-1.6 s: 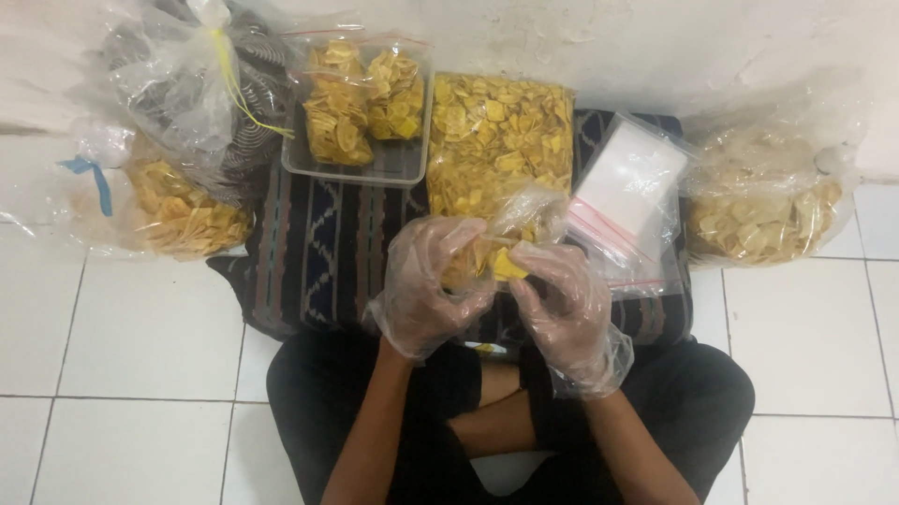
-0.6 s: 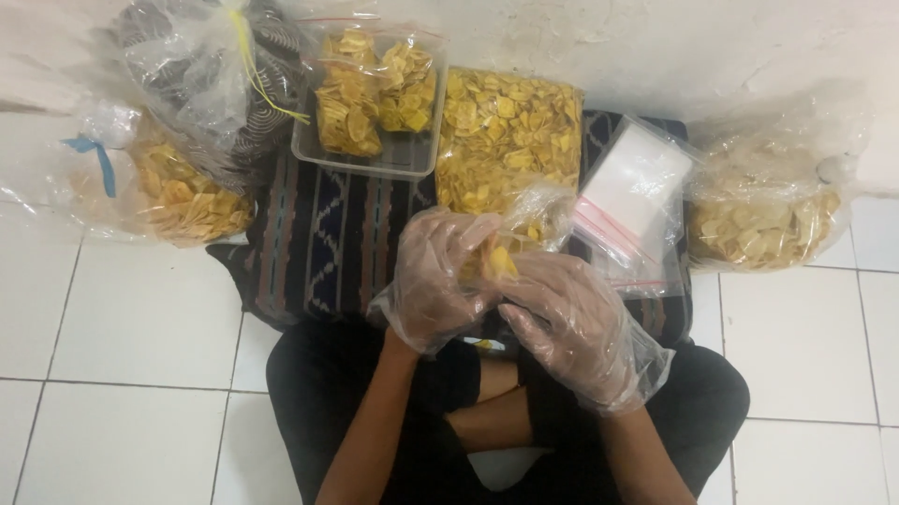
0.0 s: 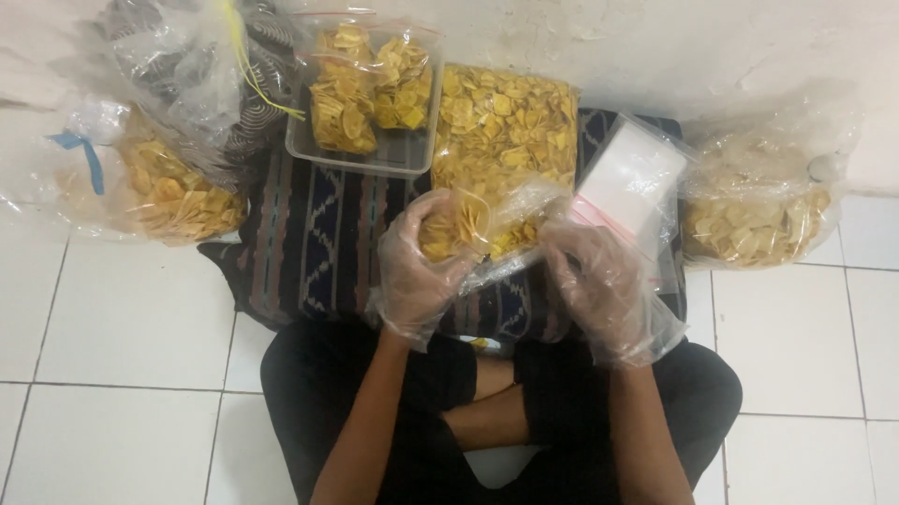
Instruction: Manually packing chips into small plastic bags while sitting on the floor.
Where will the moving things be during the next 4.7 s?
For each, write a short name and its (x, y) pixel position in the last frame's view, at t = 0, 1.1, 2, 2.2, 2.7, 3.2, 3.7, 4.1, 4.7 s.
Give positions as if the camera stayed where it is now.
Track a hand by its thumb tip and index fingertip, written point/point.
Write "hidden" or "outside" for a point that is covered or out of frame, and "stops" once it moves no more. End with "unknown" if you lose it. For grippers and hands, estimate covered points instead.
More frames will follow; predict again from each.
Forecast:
small zip bag of yellow chips: (449, 231) (406, 212) (425, 220) (425, 219) (420, 221) (415, 208) (417, 212) stops
left hand: (487, 246)/(450, 192) (446, 233)/(385, 170) (458, 241)/(415, 182) (458, 240)/(415, 182) (458, 239)/(417, 185) (447, 227)/(402, 175) (447, 223)/(407, 176) stops
right hand: (542, 246)/(544, 237) (516, 234)/(524, 232) (519, 233)/(525, 232) (516, 234)/(524, 231) (516, 233)/(525, 231) (517, 234)/(525, 231) (489, 239)/(498, 234) (485, 239)/(488, 235) (484, 210)/(491, 213)

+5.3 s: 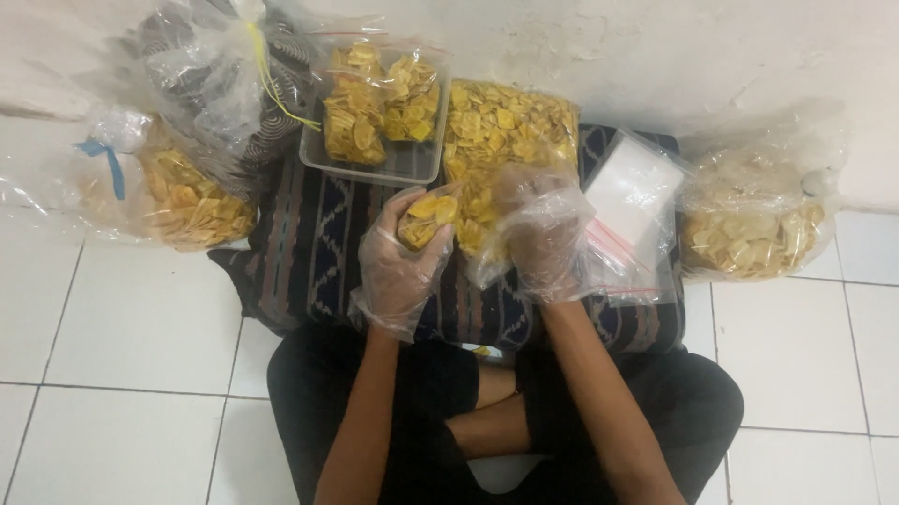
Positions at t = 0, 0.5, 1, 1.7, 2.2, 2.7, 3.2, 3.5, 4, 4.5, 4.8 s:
small zip bag of yellow chips: (427, 220) (438, 229) (457, 246) (466, 257) (471, 263) (468, 265) (466, 264) (466, 264) (467, 265) (464, 254) (437, 235)
left hand: (452, 227)/(419, 190) (464, 238)/(430, 187) (486, 254)/(463, 208) (503, 279)/(478, 225) (509, 289)/(483, 224) (502, 279)/(483, 227) (502, 277)/(483, 223) (501, 278)/(484, 225) (498, 277)/(482, 223) (497, 269)/(465, 210) (474, 261)/(441, 204)
right hand: (487, 211)/(494, 222) (507, 237)/(520, 256) (531, 236)/(542, 235) (522, 264)/(536, 261) (503, 266)/(503, 267) (498, 282)/(490, 280) (489, 279)/(485, 272) (487, 257)/(493, 257) (486, 270)/(495, 276) (492, 253)/(514, 250) (506, 265)/(524, 268)

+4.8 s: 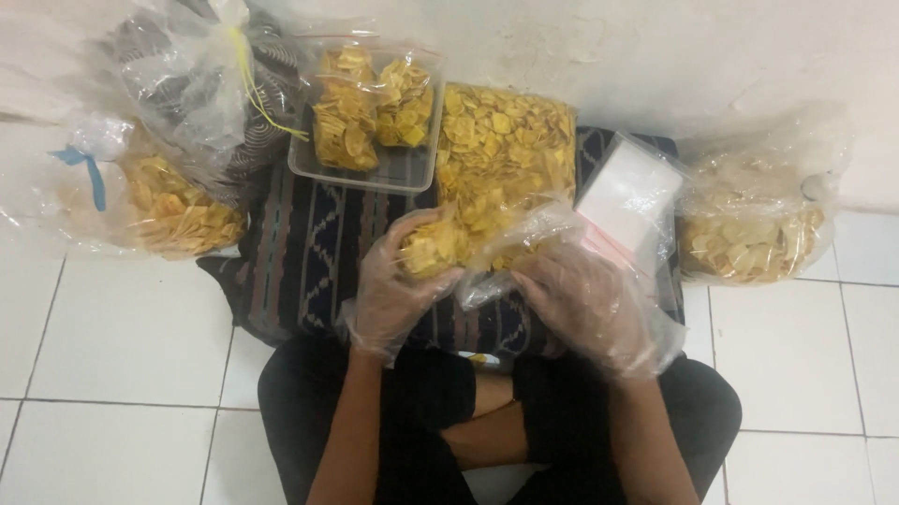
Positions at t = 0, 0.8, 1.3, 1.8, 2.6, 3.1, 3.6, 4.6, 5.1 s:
small zip bag of yellow chips: (433, 247) (418, 233) (423, 228) (428, 229) (435, 237) (433, 238) (430, 241) (455, 271) (455, 272)
left hand: (472, 274)/(437, 215) (457, 260)/(420, 204) (451, 249)/(420, 201) (454, 254)/(417, 202) (459, 259)/(431, 213) (455, 259)/(430, 212) (448, 266)/(422, 208) (475, 295)/(459, 222) (478, 298)/(459, 224)
right hand: (505, 276)/(523, 279) (516, 267)/(526, 267) (481, 266)/(496, 260) (481, 292)/(494, 284) (551, 261)/(558, 268) (537, 253)/(551, 267) (529, 249)/(538, 250) (490, 279)/(492, 271) (488, 274)/(489, 267)

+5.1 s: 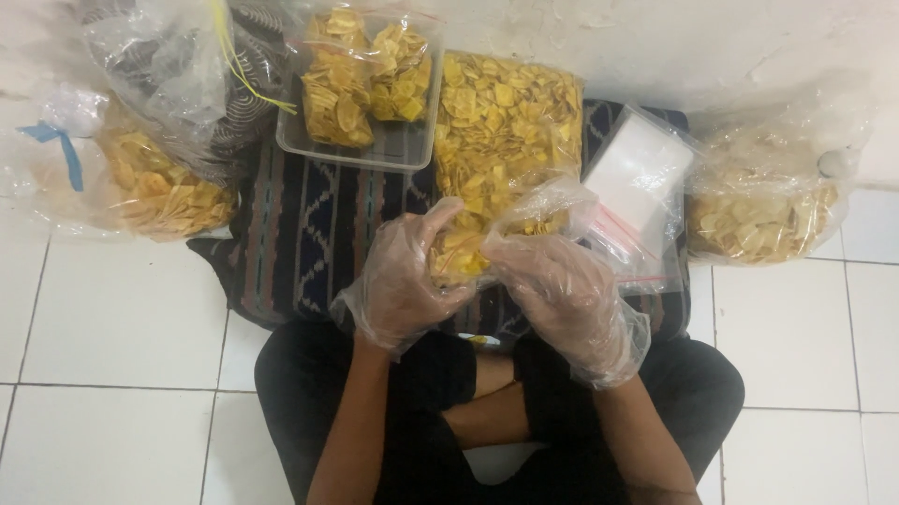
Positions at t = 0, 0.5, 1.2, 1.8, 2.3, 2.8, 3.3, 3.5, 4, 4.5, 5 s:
small zip bag of yellow chips: (457, 255) (456, 256) (458, 255) (463, 258) (463, 259) (454, 254) (465, 247) (435, 232) (420, 217) (445, 223) (444, 224)
left hand: (481, 283)/(461, 204) (487, 278)/(462, 205) (492, 279)/(464, 206) (487, 282)/(468, 214) (487, 278)/(465, 214) (482, 278)/(463, 204) (490, 282)/(462, 209) (480, 273)/(448, 207) (468, 235)/(420, 194) (469, 239)/(440, 200) (468, 242)/(437, 197)
right hand: (492, 259)/(493, 252) (485, 266)/(491, 255) (491, 270)/(489, 257) (490, 262)/(508, 273) (501, 264)/(508, 267) (484, 257)/(500, 250) (502, 270)/(512, 264) (514, 257)/(529, 239) (619, 202)/(626, 192) (576, 215)/(595, 185) (563, 223)/(585, 190)

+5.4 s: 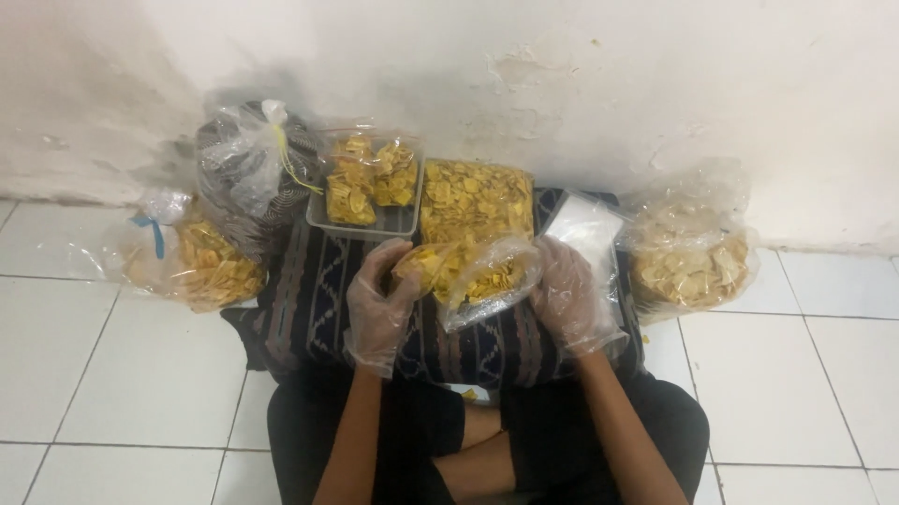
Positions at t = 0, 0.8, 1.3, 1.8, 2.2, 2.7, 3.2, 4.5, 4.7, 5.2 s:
small zip bag of yellow chips: (424, 267) (421, 273) (420, 301) (456, 313) (455, 321) (488, 338) (478, 350) (478, 353) (481, 355) (471, 346)
left hand: (425, 272)/(409, 244) (398, 273)/(388, 270) (402, 280)/(393, 284) (446, 294)/(436, 298) (472, 319)/(449, 292) (486, 319)/(480, 315) (484, 315)/(477, 326) (488, 331)/(477, 330) (475, 330)/(469, 328) (466, 315)/(460, 320)
right hand: (514, 268)/(531, 247) (513, 270)/(529, 245) (531, 279)/(536, 274) (473, 317)/(484, 310) (482, 319)/(489, 312) (500, 319)/(504, 310) (481, 327)/(489, 323) (486, 325)/(492, 325) (487, 327)/(494, 327) (467, 366)/(467, 316)

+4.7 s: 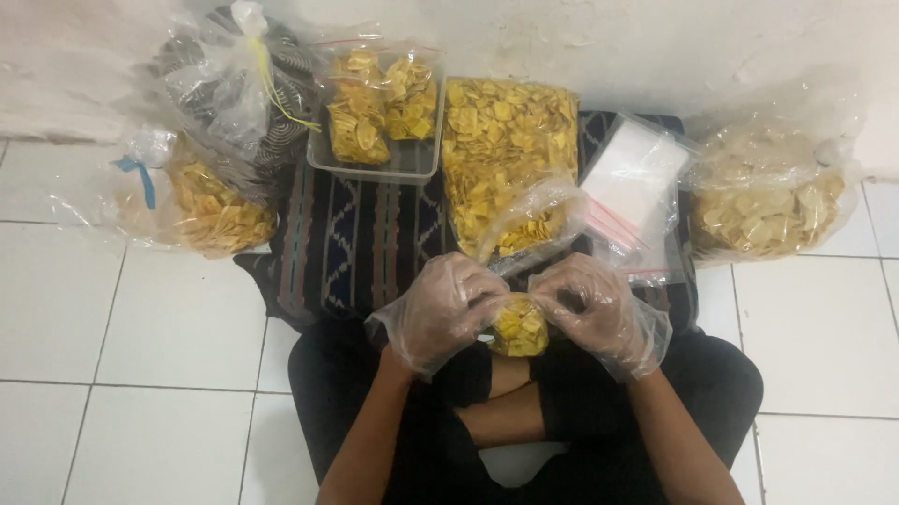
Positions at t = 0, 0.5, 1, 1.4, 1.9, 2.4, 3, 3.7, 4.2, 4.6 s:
small zip bag of yellow chips: (518, 324) (507, 312) (426, 141) (400, 100) (413, 132) (403, 125) (400, 133) (412, 136) stops
left hand: (514, 302)/(507, 297) (504, 284)/(495, 287) (469, 206)/(456, 203) (455, 138)/(436, 138) (395, 79)/(394, 100) (406, 104)/(390, 111) (388, 133)/(392, 127) (435, 165)/(423, 181) (588, 260)/(587, 258) (587, 257)/(596, 248)
right hand: (527, 296)/(535, 295) (503, 341)/(503, 282) (505, 308)/(511, 282) (506, 296)/(514, 281) (474, 245)/(463, 228) (409, 139)/(397, 103) (416, 165)/(404, 131) (608, 242)/(614, 222) (642, 230)/(659, 223) (634, 227)/(647, 227)

